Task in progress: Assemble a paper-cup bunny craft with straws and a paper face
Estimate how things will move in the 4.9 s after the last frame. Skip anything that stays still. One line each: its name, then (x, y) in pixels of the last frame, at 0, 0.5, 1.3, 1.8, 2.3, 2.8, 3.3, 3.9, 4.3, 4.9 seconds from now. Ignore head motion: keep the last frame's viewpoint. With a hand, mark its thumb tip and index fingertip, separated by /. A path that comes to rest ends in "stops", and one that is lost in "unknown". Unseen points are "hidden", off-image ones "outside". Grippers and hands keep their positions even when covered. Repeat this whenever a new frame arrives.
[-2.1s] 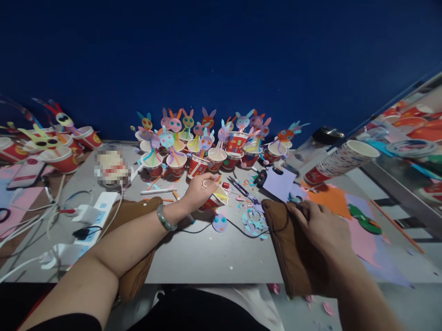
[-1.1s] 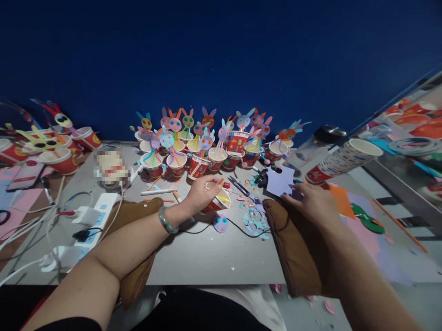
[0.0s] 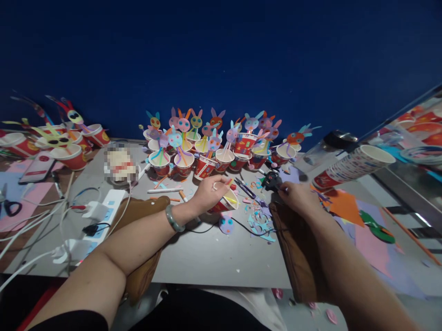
black hot glue gun: (274, 182) (275, 184) (279, 178) (249, 190) (250, 193) stops
right hand: (278, 192)/(279, 192) (276, 192)/(280, 189) (266, 194)/(269, 199) (249, 207)/(245, 206) (249, 208)/(246, 203) stops

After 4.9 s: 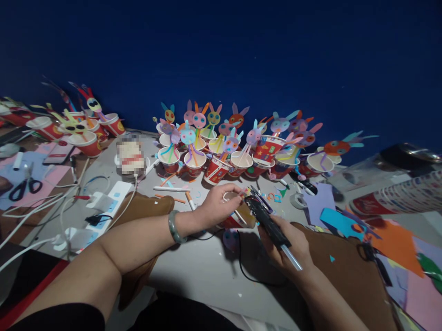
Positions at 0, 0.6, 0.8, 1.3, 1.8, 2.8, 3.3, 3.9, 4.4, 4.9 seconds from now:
red paper cup with straws: (239, 216) (239, 215) (235, 206) (230, 199) (231, 202) (231, 202) (231, 202) (231, 202) (231, 200) (238, 217)
black hot glue gun: (267, 221) (273, 219) (287, 206) (294, 201) (300, 205) stops
purple paper bunny face: (231, 239) (231, 239) (231, 239) (231, 239) (229, 239) (226, 238) (228, 239) (229, 241) (231, 237) (256, 188)
left hand: (245, 195)/(245, 197) (246, 195)/(244, 196) (242, 189)/(239, 190) (235, 181)/(233, 183) (235, 183)/(234, 184) (235, 183)/(235, 184) (236, 183)/(236, 184) (236, 184)/(236, 184) (236, 182)/(236, 182) (249, 200)/(248, 198)
right hand: (262, 227)/(261, 217) (268, 225)/(268, 214) (282, 216)/(289, 203) (294, 210)/(306, 205) (234, 238)/(238, 234) (231, 239)/(234, 240) (233, 238)/(235, 239) (236, 236)/(236, 236) (243, 228)/(244, 234) (269, 188)/(270, 193)

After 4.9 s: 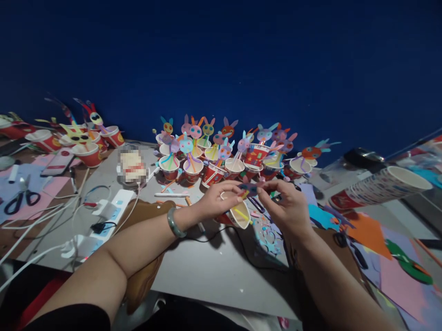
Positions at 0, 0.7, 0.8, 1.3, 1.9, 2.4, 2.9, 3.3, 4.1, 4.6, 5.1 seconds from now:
right hand: (259, 188)/(260, 192) (261, 186)/(257, 190) (259, 186)/(256, 189) (248, 192)/(250, 197) (251, 190)/(255, 195) (247, 189)/(252, 197) (246, 190)/(253, 199) (246, 191)/(252, 196) (244, 192)/(252, 198) (241, 193)/(242, 194) (238, 195)/(238, 192)

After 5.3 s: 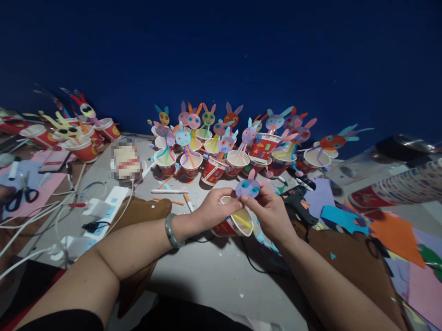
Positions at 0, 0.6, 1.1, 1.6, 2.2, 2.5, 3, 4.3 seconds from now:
purple paper bunny face: (247, 188) (248, 190) (245, 185) (246, 186) (247, 187) (248, 187) (240, 178) (248, 188)
left hand: (245, 203)/(242, 205) (245, 204)/(242, 207) (246, 200)/(243, 197) (247, 203)/(245, 201) (247, 204)/(243, 203) (246, 205)/(243, 204) (243, 193)/(242, 190) (245, 204)/(243, 206)

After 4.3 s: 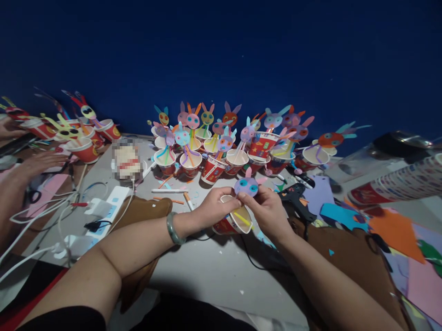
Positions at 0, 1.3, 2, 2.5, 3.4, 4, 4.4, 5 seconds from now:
red paper cup with straws: (233, 218) (232, 220) (227, 207) (229, 200) (235, 191) (232, 184) (237, 186) (244, 180)
purple paper bunny face: (247, 187) (247, 189) (234, 172) (229, 166) (240, 160) (236, 151) (237, 154) (245, 150)
left hand: (244, 202)/(242, 204) (243, 203)/(241, 205) (239, 185)/(236, 185) (233, 178)/(233, 180) (253, 212)/(241, 178) (248, 198)/(238, 174) (250, 203)/(239, 174) (229, 169)/(223, 172)
right hand: (237, 192)/(239, 193) (237, 192)/(242, 197) (240, 194)/(242, 186) (224, 208)/(236, 188) (234, 203)/(241, 183) (248, 196)/(251, 183) (256, 190)/(257, 187) (263, 187)/(264, 186)

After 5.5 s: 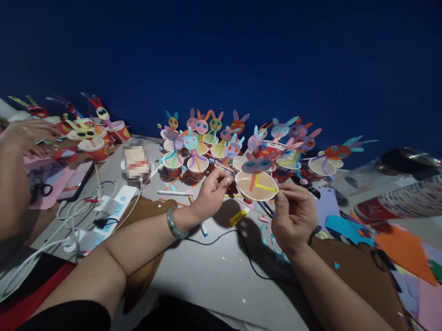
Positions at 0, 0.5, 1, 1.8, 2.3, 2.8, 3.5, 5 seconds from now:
red paper cup with straws: (256, 188) (257, 187) (254, 188) (246, 194) (244, 193) (241, 189) (241, 190) (228, 187)
purple paper bunny face: (257, 165) (258, 162) (256, 162) (247, 169) (243, 169) (246, 168) (248, 169) (229, 164)
left hand: (237, 176)/(230, 182) (233, 174)/(230, 178) (239, 175)/(231, 179) (231, 170)/(224, 181) (257, 211)/(230, 165) (253, 202)/(230, 163) (253, 203)/(227, 163) (239, 201)/(211, 162)
right hand: (278, 194)/(279, 194) (281, 190)/(280, 193) (277, 194)/(278, 197) (265, 203)/(267, 202) (262, 203)/(264, 203) (263, 200)/(266, 202) (254, 201)/(262, 196) (236, 204)/(248, 190)

